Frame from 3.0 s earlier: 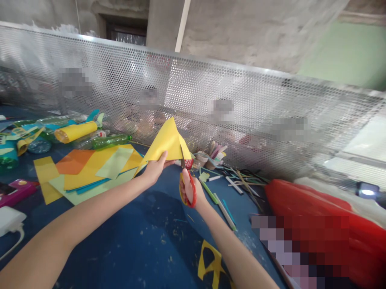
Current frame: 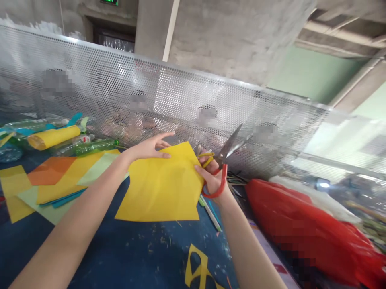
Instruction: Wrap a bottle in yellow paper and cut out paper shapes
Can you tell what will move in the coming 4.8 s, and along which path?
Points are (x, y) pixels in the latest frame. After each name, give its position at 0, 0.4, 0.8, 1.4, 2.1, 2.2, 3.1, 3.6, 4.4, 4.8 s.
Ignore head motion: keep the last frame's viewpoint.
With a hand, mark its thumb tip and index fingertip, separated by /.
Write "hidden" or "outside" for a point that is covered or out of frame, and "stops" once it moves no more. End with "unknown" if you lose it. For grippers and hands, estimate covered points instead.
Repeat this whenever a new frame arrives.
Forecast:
large yellow paper sheet: (162, 186) (155, 192) (158, 202) (153, 196) (144, 182) (144, 182) (147, 183) (146, 184) (142, 182) (143, 182)
red and yellow scissors: (218, 161) (211, 169) (210, 169) (207, 165) (203, 177) (203, 177) (204, 184) (204, 186) (219, 183) (215, 186)
left hand: (169, 157)/(173, 134) (162, 160)/(171, 146) (165, 169)/(180, 146) (164, 164)/(176, 155) (147, 152)/(156, 138) (147, 151)/(155, 138) (143, 151)/(152, 137) stops
right hand: (194, 166)/(201, 163) (194, 177)/(199, 174) (194, 178)/(199, 175) (191, 171)/(196, 171) unknown

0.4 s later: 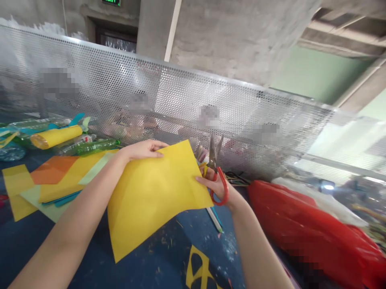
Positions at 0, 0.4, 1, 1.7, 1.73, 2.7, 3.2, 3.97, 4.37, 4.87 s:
large yellow paper sheet: (156, 193) (159, 202) (154, 196) (145, 183) (145, 182) (148, 183) (147, 184) (144, 183) stops
red and yellow scissors: (213, 169) (212, 169) (209, 166) (205, 177) (205, 178) (205, 184) (205, 187) (221, 184) (217, 187) (216, 191)
left hand: (164, 160)/(173, 147) (166, 169)/(182, 146) (166, 164)/(177, 155) (149, 152)/(157, 138) (148, 151)/(156, 138) (144, 151)/(153, 137) stops

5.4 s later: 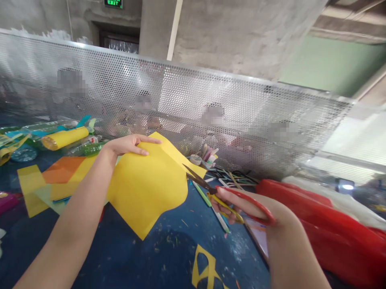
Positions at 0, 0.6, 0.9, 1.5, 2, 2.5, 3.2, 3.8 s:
red and yellow scissors: (212, 190) (202, 184) (201, 182) (200, 183) (199, 180) stops
right hand: (215, 187)/(218, 211) (216, 181)/(206, 209) (213, 183)/(204, 210) (207, 187)/(198, 205) (206, 179)/(208, 204) (207, 179)/(209, 201) (203, 179)/(211, 199) (202, 178)/(213, 199)

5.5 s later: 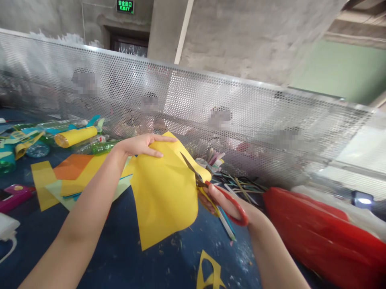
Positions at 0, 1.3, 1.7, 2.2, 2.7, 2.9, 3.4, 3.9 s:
large yellow paper sheet: (165, 191) (166, 191) (169, 193) (170, 199) stops
left hand: (164, 157)/(176, 139) (164, 156)/(177, 137) (165, 155)/(178, 138) (168, 164)/(184, 146) (168, 165)/(185, 145) stops
right hand: (209, 185)/(210, 207) (205, 183)/(214, 202) (209, 188)/(208, 208) (204, 192)/(191, 200) (200, 190)/(188, 197) (200, 188)/(188, 196) (199, 185)/(193, 199) (198, 185)/(193, 196)

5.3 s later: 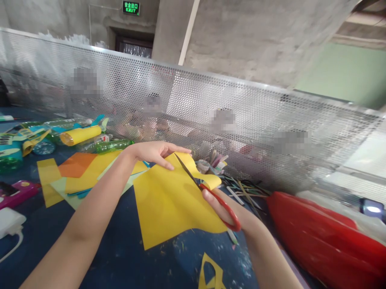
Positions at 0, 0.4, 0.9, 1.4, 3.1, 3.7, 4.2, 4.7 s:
large yellow paper sheet: (171, 202) (171, 202) (171, 203) (171, 202) (163, 195) stops
red and yellow scissors: (199, 184) (199, 182) (198, 183) (197, 182) hidden (220, 205) stops
yellow paper strip: hidden hidden hidden hidden (179, 162) (192, 176) (187, 177) (206, 177)
left hand: (175, 171)/(195, 153) (174, 169)/(194, 151) (174, 170)/(193, 151) (175, 172)/(195, 152) (163, 153)/(167, 142) (179, 151)/(187, 137) (176, 156)/(182, 150) (165, 164)/(168, 159)
right hand: (200, 191)/(187, 189) (199, 188)/(187, 183) (198, 190)/(187, 179) (198, 189)/(186, 172) unknown

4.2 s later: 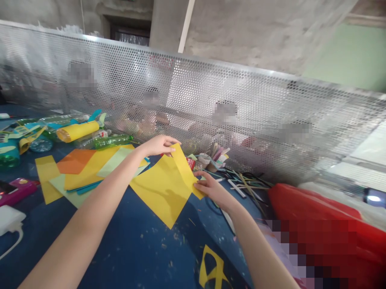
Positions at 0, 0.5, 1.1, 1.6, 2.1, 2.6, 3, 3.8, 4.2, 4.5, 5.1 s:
large yellow paper sheet: (163, 189) (165, 189) (164, 186) (172, 184) (172, 182) stops
yellow paper strip: (187, 171) (206, 171) (207, 174) (209, 177) stops
left hand: (176, 150)/(182, 144) (165, 159)/(168, 153) (162, 160)/(165, 161) (179, 152)/(182, 149) (166, 204)/(167, 200) (156, 199)/(158, 200) (151, 187)/(151, 180) (148, 186)/(156, 176) (183, 219)/(187, 198) (181, 215)/(179, 195) unknown
right hand: (193, 183)/(194, 176) (210, 181)/(208, 175) (214, 180)/(211, 172) (199, 182)/(194, 178) (193, 188)/(191, 189) (184, 206)/(180, 204) (193, 192)/(197, 193) (192, 193)/(194, 191) (192, 193)/(192, 194) (192, 193)/(193, 194) (186, 194)/(193, 193)

